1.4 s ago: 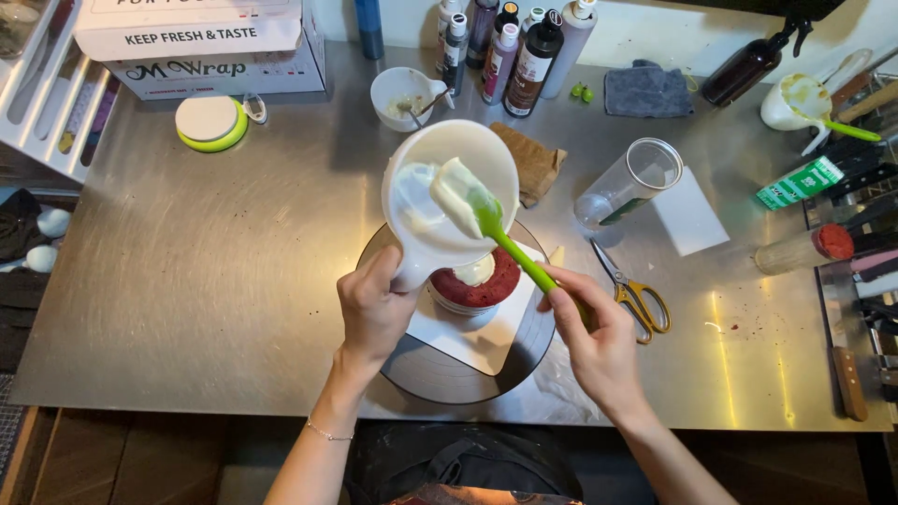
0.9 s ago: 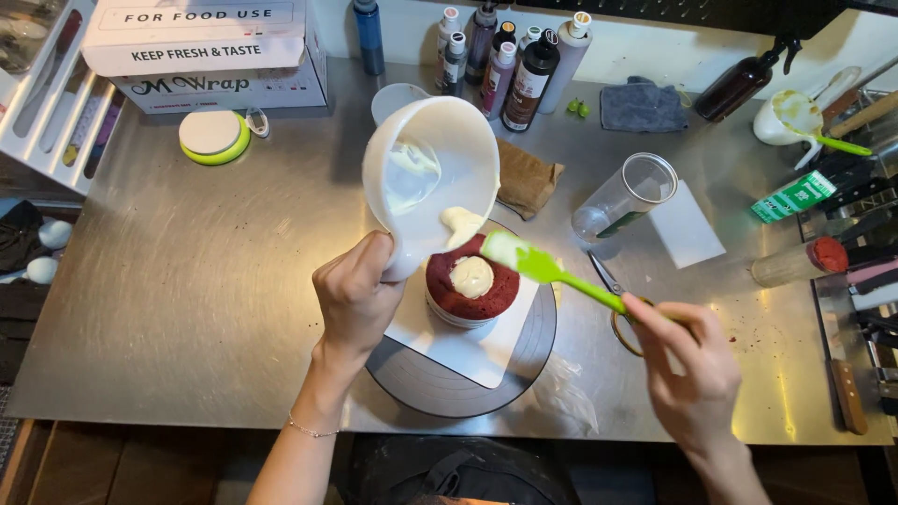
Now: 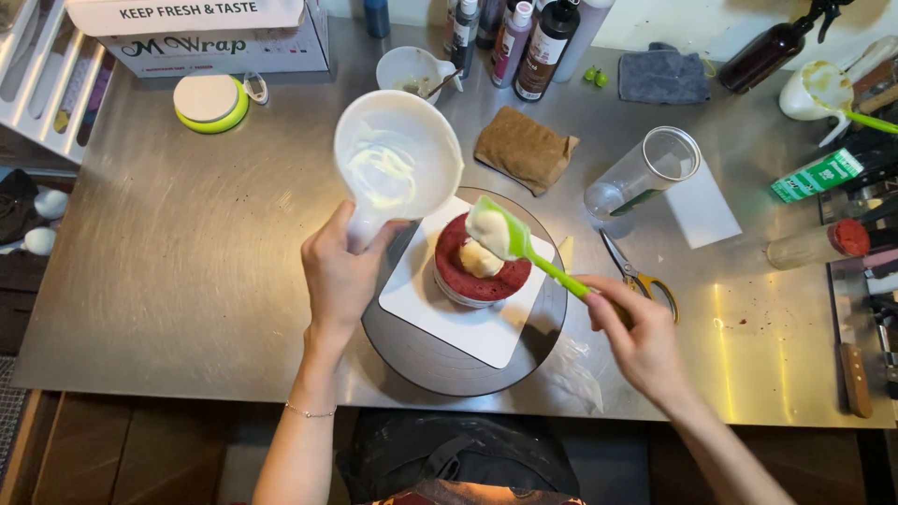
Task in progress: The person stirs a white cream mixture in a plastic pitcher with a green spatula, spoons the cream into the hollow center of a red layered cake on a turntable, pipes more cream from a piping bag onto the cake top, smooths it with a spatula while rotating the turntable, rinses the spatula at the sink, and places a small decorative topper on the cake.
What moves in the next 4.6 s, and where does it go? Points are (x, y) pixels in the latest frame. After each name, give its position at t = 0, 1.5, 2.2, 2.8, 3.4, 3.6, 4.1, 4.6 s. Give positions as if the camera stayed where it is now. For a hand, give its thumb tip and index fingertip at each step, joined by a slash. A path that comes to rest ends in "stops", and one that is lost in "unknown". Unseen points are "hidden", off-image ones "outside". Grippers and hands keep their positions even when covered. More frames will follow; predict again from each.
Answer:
white plastic pitcher: (397, 159) (556, 186) (572, 146) (451, 96) (410, 103) (399, 79) (377, 90) (403, 155)
green silicone spatula: (537, 258) (731, 118) outside (542, 107) (430, 215) (409, 189) (519, 246) (488, 216)
left hand: (407, 225)/(376, 220) (495, 255)/(477, 221) (455, 218)/(435, 214) (339, 172)/(314, 165) (341, 180)/(303, 177) (341, 174)/(300, 168) (348, 184)/(299, 180) (341, 210)/(317, 200)
right hand: (589, 305)/(569, 295) (709, 161)/(659, 110) (896, 98)/(825, 56) (717, 168)/(639, 91) (519, 287)/(506, 254) (513, 276)/(514, 228) (554, 338)/(569, 297) (598, 329)/(609, 268)

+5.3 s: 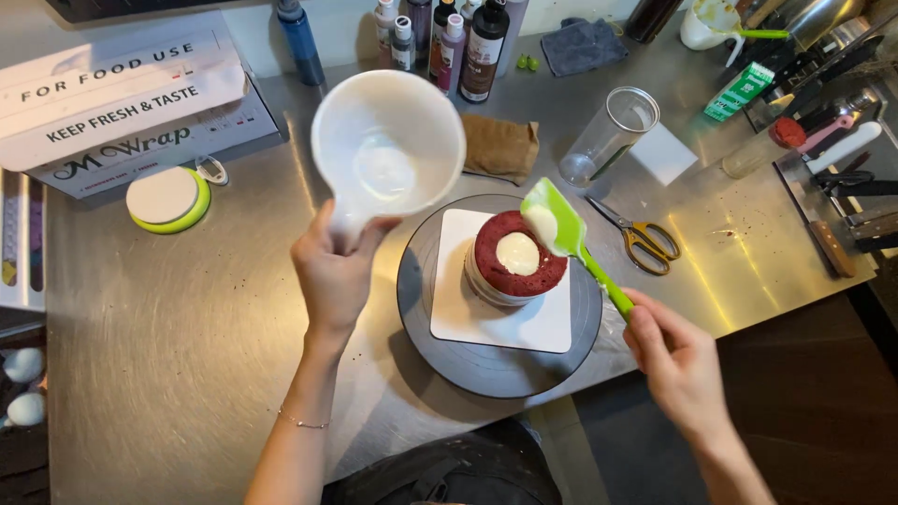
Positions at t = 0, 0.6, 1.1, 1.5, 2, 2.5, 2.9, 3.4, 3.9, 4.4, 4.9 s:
white plastic pitcher: (386, 147) (304, 220) (368, 223) (612, 242) (721, 244) stops
green silicone spatula: (584, 255) (514, 274) (567, 251) outside outside outside (701, 262) stops
piping bag of cream: (612, 309) (612, 309) (612, 309) (612, 309) (612, 309) (612, 309) (612, 309) (703, 252) (636, 319) (673, 230) (756, 277)
left hand: (398, 219)/(374, 212) (323, 272)/(305, 281) (381, 289)/(365, 282) (599, 306)/(564, 289) (720, 276)/(696, 269) (734, 286)/(702, 261) (712, 330)/(708, 319) (643, 360)/(637, 339) (744, 43)/(771, 91) (687, 266)/(711, 222) (564, 290)/(528, 232)
right hand: (625, 321)/(596, 308) (595, 334)/(593, 301) (630, 324)/(627, 298) (745, 293)/(715, 274) (786, 267)/(773, 267) (808, 249)/(800, 249) (618, 275)/(600, 251) (675, 253)/(667, 247) (642, 200)/(629, 275) (699, 195)/(698, 154) (825, 264)/(792, 266)

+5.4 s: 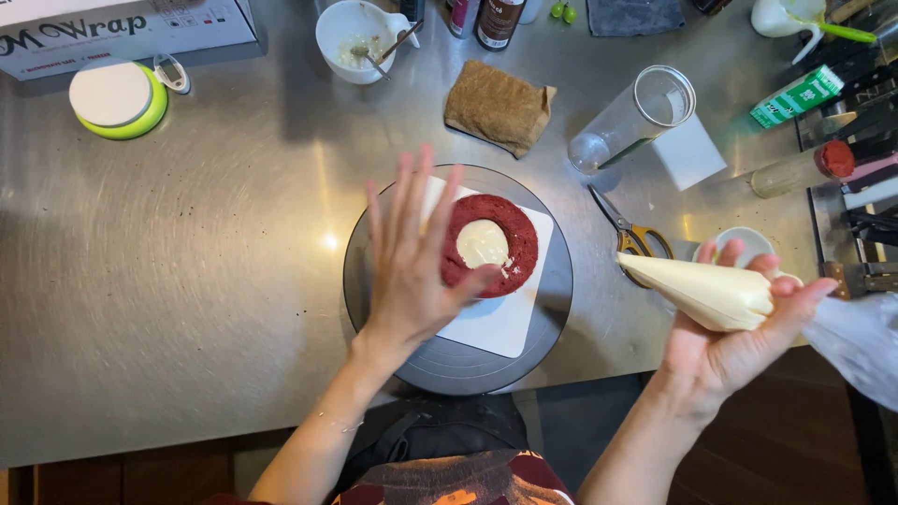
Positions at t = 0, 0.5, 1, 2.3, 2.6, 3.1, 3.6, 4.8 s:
piping bag of cream: (751, 299) (575, 242) (571, 249) (579, 286) (609, 261) (604, 294) (606, 289) (617, 197)
left hand: (507, 282)/(461, 178) (315, 313)/(294, 281) (305, 308)/(283, 280) (316, 307)/(294, 278) (317, 306)/(297, 278) stops
right hand: (817, 298)/(773, 301) (592, 201)/(567, 225) (604, 209)/(572, 237) (604, 242)/(577, 276) (650, 225)/(614, 249) (630, 251)/(602, 284) (635, 248)/(606, 281) (634, 146)/(604, 183)

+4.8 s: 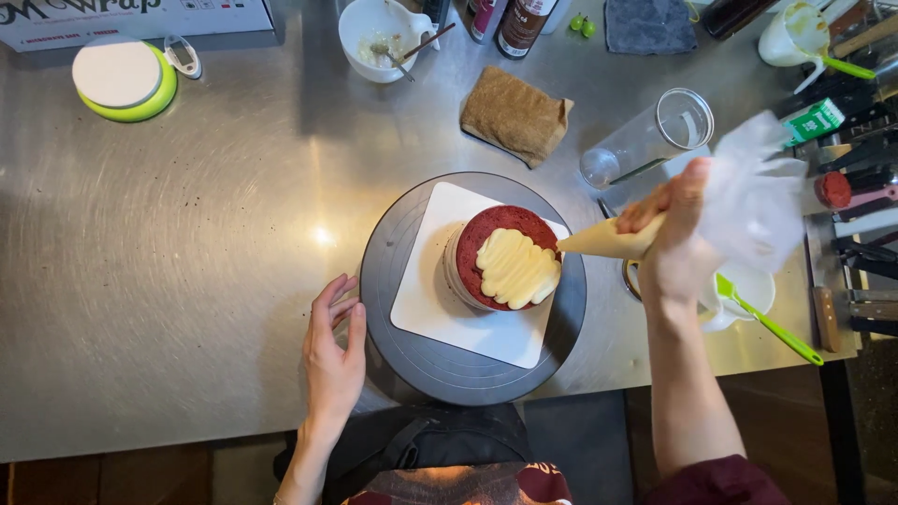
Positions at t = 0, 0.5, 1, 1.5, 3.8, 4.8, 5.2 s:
piping bag of cream: (666, 217) (579, 151) (620, 183) (523, 194) (606, 307) stops
metal offset spatula: hidden hidden hidden hidden outside (664, 401) (614, 327)
round gray turntable: (473, 288) (473, 288) (473, 288) (473, 288) (473, 288) (473, 288) (486, 266)
white square cake board: (478, 275) (478, 275) (478, 275) (478, 275) (478, 275) (478, 275) (489, 247)
left hand: (360, 308)/(341, 277) (360, 310)/(343, 281) (359, 311)/(343, 281) (355, 310)/(339, 282) (556, 334)/(552, 324) (371, 439)/(411, 396) (408, 360)/(401, 323)
right hand: (698, 171)/(661, 204) (561, 135)/(564, 132) (603, 159)/(606, 163) (525, 189)/(525, 172) outside (715, 444)/(680, 411) (654, 377)/(660, 348)

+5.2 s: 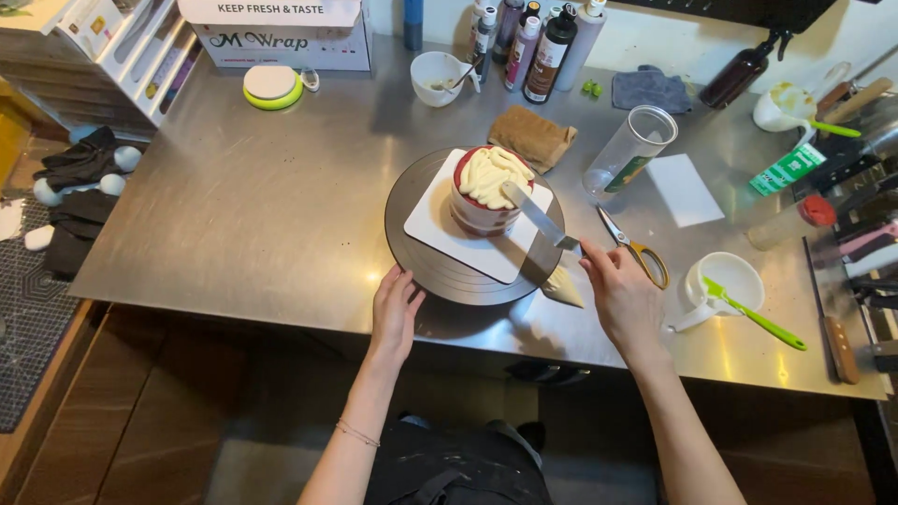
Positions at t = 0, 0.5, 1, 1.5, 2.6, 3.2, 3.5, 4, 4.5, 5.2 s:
metal offset spatula: (550, 227) (550, 232) (530, 242) (526, 226) (523, 246) (528, 251) (530, 246) (519, 263) (538, 246) (537, 215)
red layered cake: (490, 189) (495, 195) (491, 193) (479, 200) (486, 206) (486, 214) (495, 208) (497, 204) stops
left hand: (407, 276)/(406, 263) (440, 309)/(438, 297) (442, 309)/(443, 297) (416, 300)/(414, 288) (416, 293)/(420, 280) (405, 288)/(410, 274) (423, 293)/(427, 280) (424, 293)/(427, 280) (404, 284)/(410, 273) (409, 295)/(422, 287)
right hand: (581, 265)/(584, 242) (578, 265)/(580, 247) (562, 279)/(561, 258) (557, 259)/(557, 239) (555, 282)/(553, 260) (567, 291)/(562, 267) (564, 288)/(563, 264) (566, 308)/(560, 285) (569, 291)/(570, 268) (572, 249)/(573, 228)

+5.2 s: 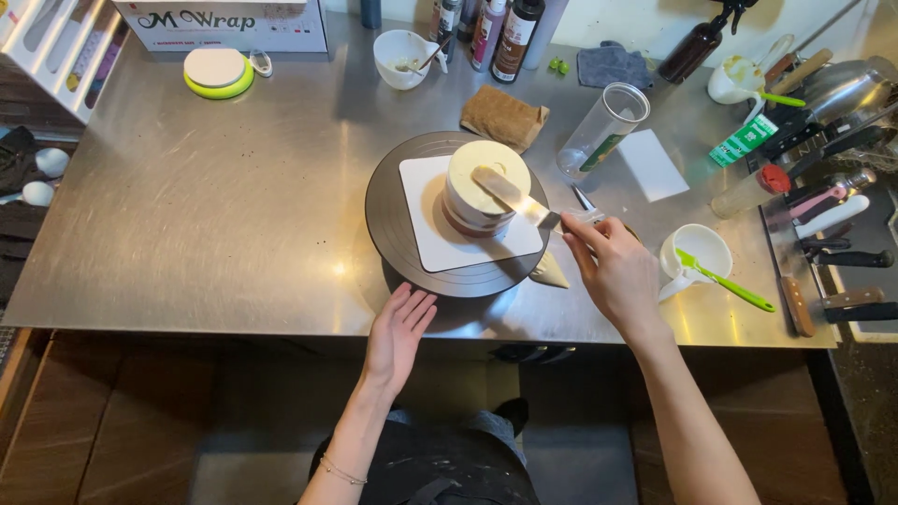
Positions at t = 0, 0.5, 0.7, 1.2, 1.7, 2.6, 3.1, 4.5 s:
metal offset spatula: (528, 206) (553, 193) (547, 195) (522, 235) (543, 224) (514, 210) (522, 221) (501, 174)
round gray turntable: (457, 215) (461, 217) (459, 217) (460, 217) (468, 225) (470, 230) (465, 228) (452, 229)
red layered cake: (485, 188) (487, 200) (482, 201) (477, 204) (478, 215) (472, 218) (457, 209) (468, 193)
white square cake board: (470, 210) (466, 218) (466, 218) (465, 219) (472, 228) (466, 233) (459, 228) (457, 220)
left hand: (400, 297)/(411, 285) (367, 272)/(367, 256) (382, 281)/(383, 266) (363, 266)/(364, 251) (372, 274)/(373, 256) (372, 277)/(372, 256) (370, 281)/(379, 266) (359, 279)/(370, 268)
right hand: (566, 238)/(566, 217) (590, 224)/(590, 203) (588, 227)/(585, 211) (570, 262)/(561, 244) (588, 255)/(583, 231) (559, 230)/(551, 219) (580, 233)/(568, 221) (552, 186)/(543, 177)

